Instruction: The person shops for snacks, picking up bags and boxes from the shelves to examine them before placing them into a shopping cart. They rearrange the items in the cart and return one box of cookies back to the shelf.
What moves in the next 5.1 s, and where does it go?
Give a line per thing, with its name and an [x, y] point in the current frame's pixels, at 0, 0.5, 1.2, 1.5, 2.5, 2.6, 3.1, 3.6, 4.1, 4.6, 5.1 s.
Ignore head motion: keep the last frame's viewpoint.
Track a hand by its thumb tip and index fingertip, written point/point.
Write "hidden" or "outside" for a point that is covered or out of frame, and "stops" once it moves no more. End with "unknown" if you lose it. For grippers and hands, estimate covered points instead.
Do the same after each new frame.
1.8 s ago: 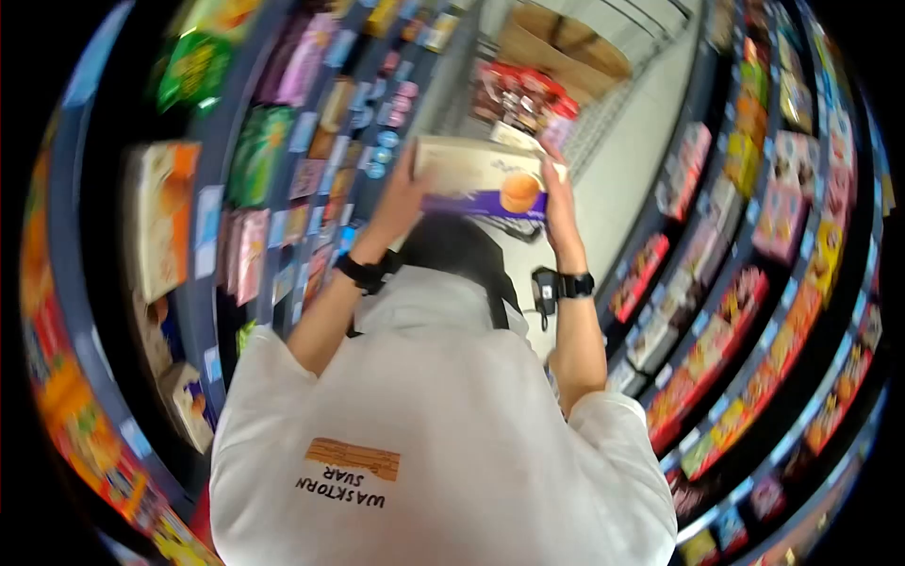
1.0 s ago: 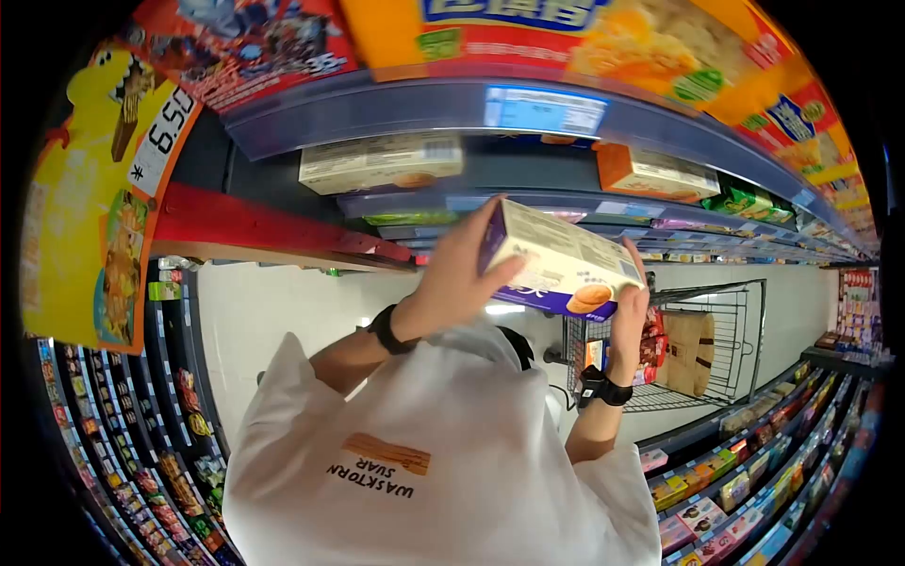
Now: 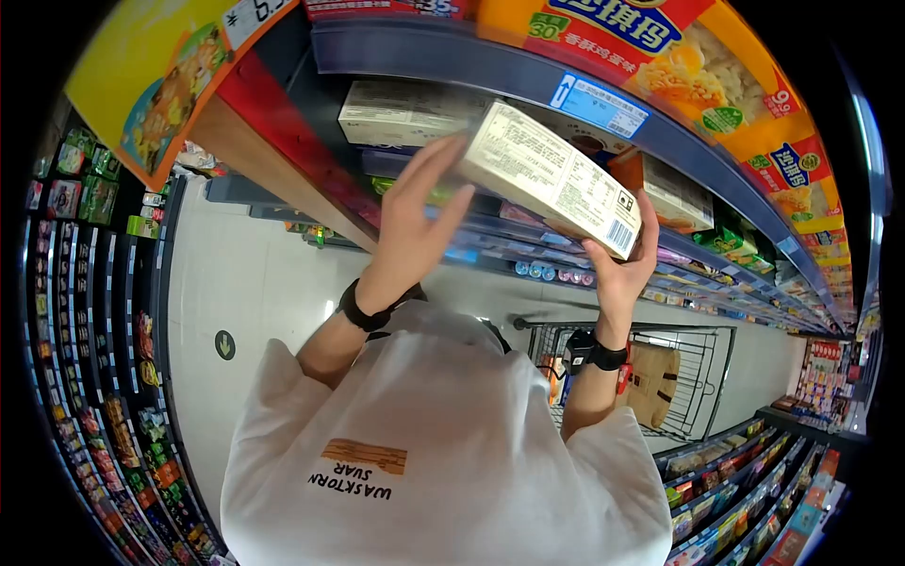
cream and purple cake box: [552, 177] [555, 149] [439, 104] [425, 105] [436, 101] stops
cream and blue cake box: [570, 379] [570, 379] [570, 379] [570, 379] [570, 379] [570, 379] [570, 379] [570, 379] [575, 385] [657, 405] [663, 394]
left hand: [468, 191]/[464, 140] [487, 168]/[464, 104] [433, 150]/[371, 93] [430, 151]/[373, 97] [553, 287]/[561, 282] [561, 328]/[568, 323] [549, 366]/[549, 360] [585, 373]/[583, 367] [598, 379]/[593, 367] [672, 399]/[683, 376] [665, 395]/[689, 353]
right hand: [581, 239]/[638, 192] [600, 185]/[649, 158] [506, 125]/[521, 101] [488, 131]/[506, 97] [577, 298]/[584, 285] [572, 343]/[577, 334] [544, 415]/[545, 409] [590, 408]/[589, 407] [596, 402]/[588, 405] [661, 440]/[664, 444] [669, 439]/[676, 425]

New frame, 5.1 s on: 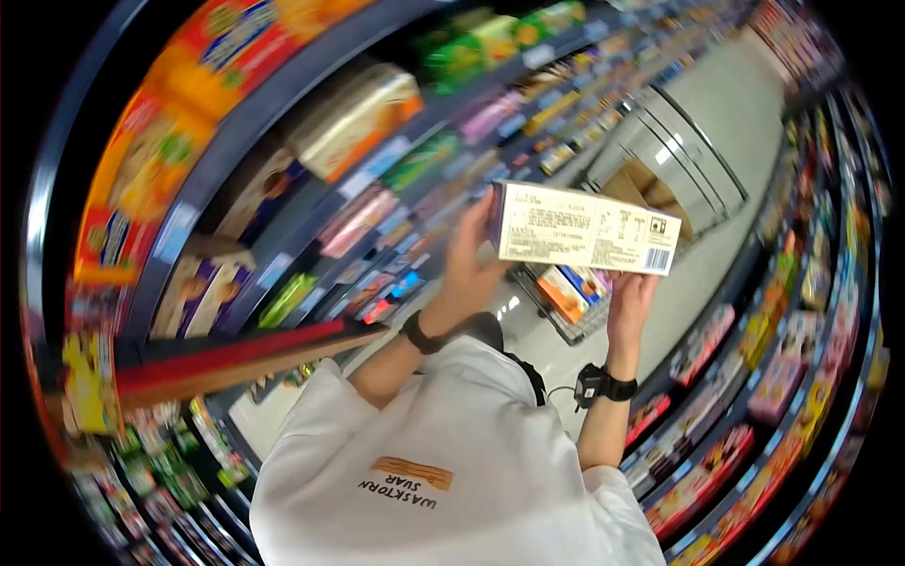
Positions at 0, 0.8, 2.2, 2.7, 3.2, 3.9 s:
cream and blue cake box: [584, 231] [305, 238] [269, 211] stops
left hand: [521, 253]/[490, 191] [273, 300]/[256, 280] [276, 267]/[260, 253] [276, 263]/[264, 252] [390, 270]/[396, 261] [526, 328]/[526, 323]
right hand: [634, 269]/[636, 242] [321, 232]/[339, 192] [302, 214]/[301, 192] [308, 222]/[302, 206] [409, 252]/[410, 242] [585, 340]/[585, 333]

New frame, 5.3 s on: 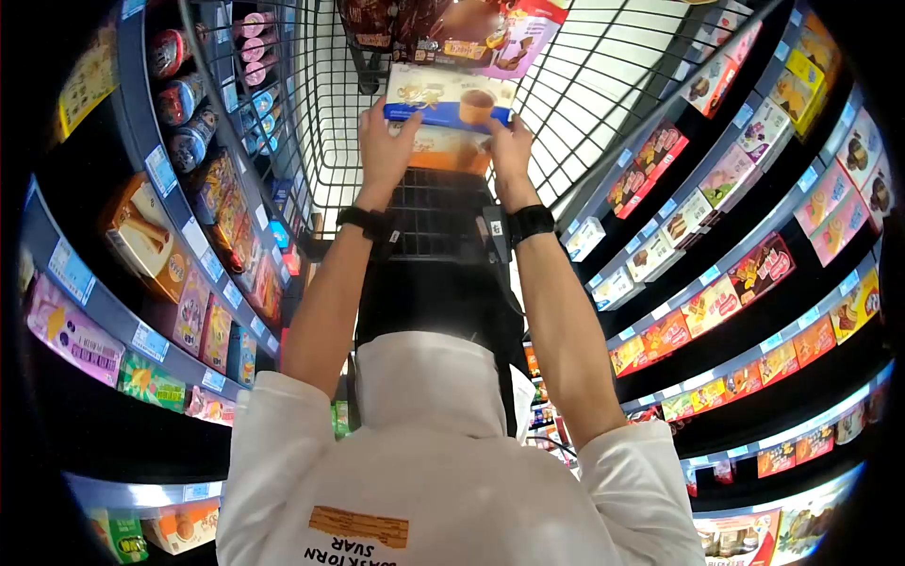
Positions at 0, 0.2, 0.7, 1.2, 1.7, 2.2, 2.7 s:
cream and blue cake box: [450, 99] [438, 109] [425, 512] [323, 559] [264, 553] [241, 544] [240, 538]
left hand: [418, 116]/[386, 97] [391, 131]/[360, 110] [407, 540]/[352, 545] [365, 551]/[337, 559] [310, 548]/[290, 548] [281, 546]/[269, 548] [283, 546]/[275, 554]
right hand: [487, 121]/[493, 117] [486, 143]/[493, 131] [522, 508]/[590, 483] [386, 564]/outside [304, 565]/outside [266, 560]/[236, 565] [254, 553]/[225, 556]

